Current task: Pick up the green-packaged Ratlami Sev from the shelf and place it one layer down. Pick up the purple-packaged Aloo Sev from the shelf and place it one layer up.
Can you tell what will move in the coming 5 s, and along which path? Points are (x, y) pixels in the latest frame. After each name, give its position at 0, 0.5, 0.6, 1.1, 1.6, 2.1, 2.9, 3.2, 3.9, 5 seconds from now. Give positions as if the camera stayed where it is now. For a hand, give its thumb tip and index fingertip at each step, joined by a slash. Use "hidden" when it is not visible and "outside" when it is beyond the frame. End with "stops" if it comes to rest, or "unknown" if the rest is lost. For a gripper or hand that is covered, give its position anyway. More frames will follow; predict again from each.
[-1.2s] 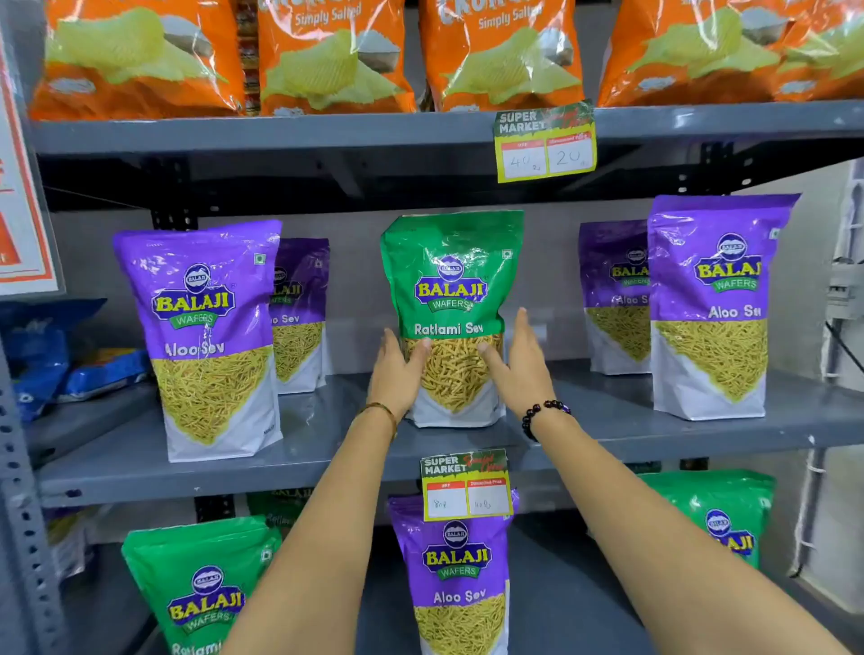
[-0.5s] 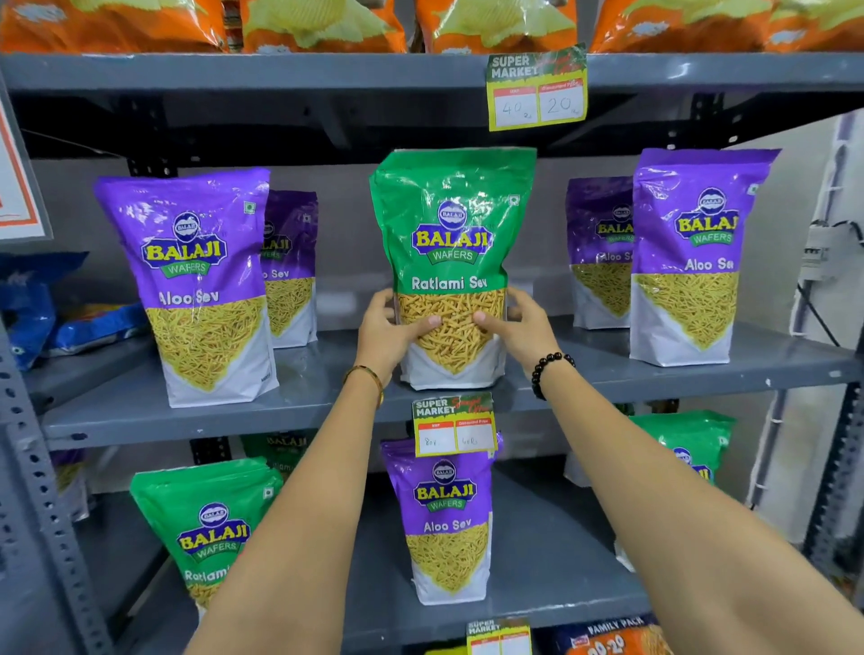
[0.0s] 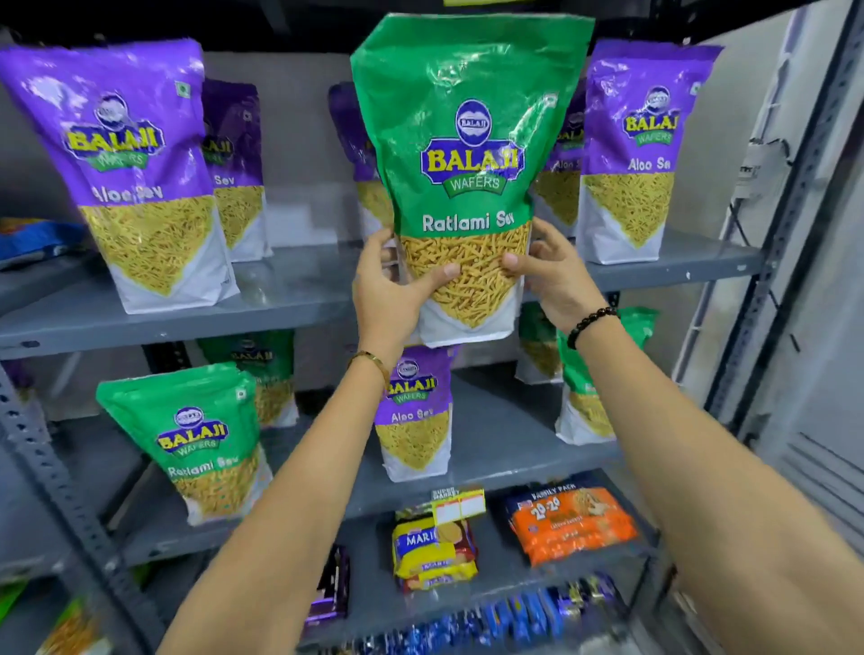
green Balaji Ratlami Sev pouch: (468, 182) (516, 360) (515, 376) (515, 383) (514, 378) (509, 385) stops
purple Balaji Aloo Sev pouch: (413, 411) (413, 411) (413, 411) (413, 411) (413, 411) (413, 411) (408, 417) (406, 443) (381, 356) (404, 186)
left hand: (458, 265)/(409, 229) (509, 416)/(464, 384) (510, 430)/(470, 400) (510, 434)/(478, 411) (497, 438)/(463, 412) (421, 460)/(400, 449) (394, 461)/(384, 451) (389, 491)/(375, 471) (361, 413)/(345, 385) (373, 214)/(381, 216)
right hand: (499, 263)/(506, 228) (542, 412)/(537, 381) (543, 427)/(542, 399) (536, 426)/(537, 405) (527, 428)/(549, 422) (451, 448)/(467, 439) (422, 453)/(433, 430) (424, 482)/(436, 457) (415, 390)/(421, 360) (438, 202)/(435, 208)

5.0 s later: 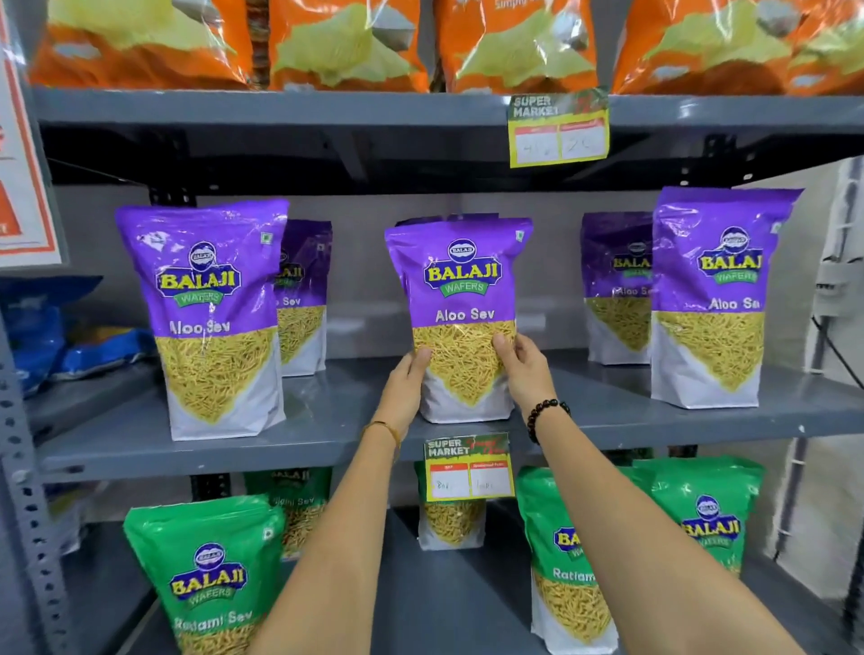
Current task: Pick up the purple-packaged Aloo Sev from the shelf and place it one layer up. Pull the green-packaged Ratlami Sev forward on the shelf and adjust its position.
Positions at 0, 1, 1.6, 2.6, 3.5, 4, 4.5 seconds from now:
green Balaji Ratlami Sev pouch: (570, 556) (570, 556) (570, 556) (570, 556) (569, 541) (464, 552) (464, 551)
purple Balaji Aloo Sev pouch: (462, 320) (464, 320) (461, 316) (463, 405) stops
left hand: (429, 347)/(436, 346) (457, 396)/(434, 370) (457, 398)/(436, 373) (447, 476)/(400, 439) (550, 611)/(527, 578) (450, 631)/(427, 604) (443, 641)/(433, 624)
right hand: (496, 336)/(492, 340) (481, 407)/(486, 366) (482, 408)/(488, 368) (532, 459)/(553, 422) (571, 604)/(594, 568) (487, 627)/(501, 592) (487, 641)/(500, 615)

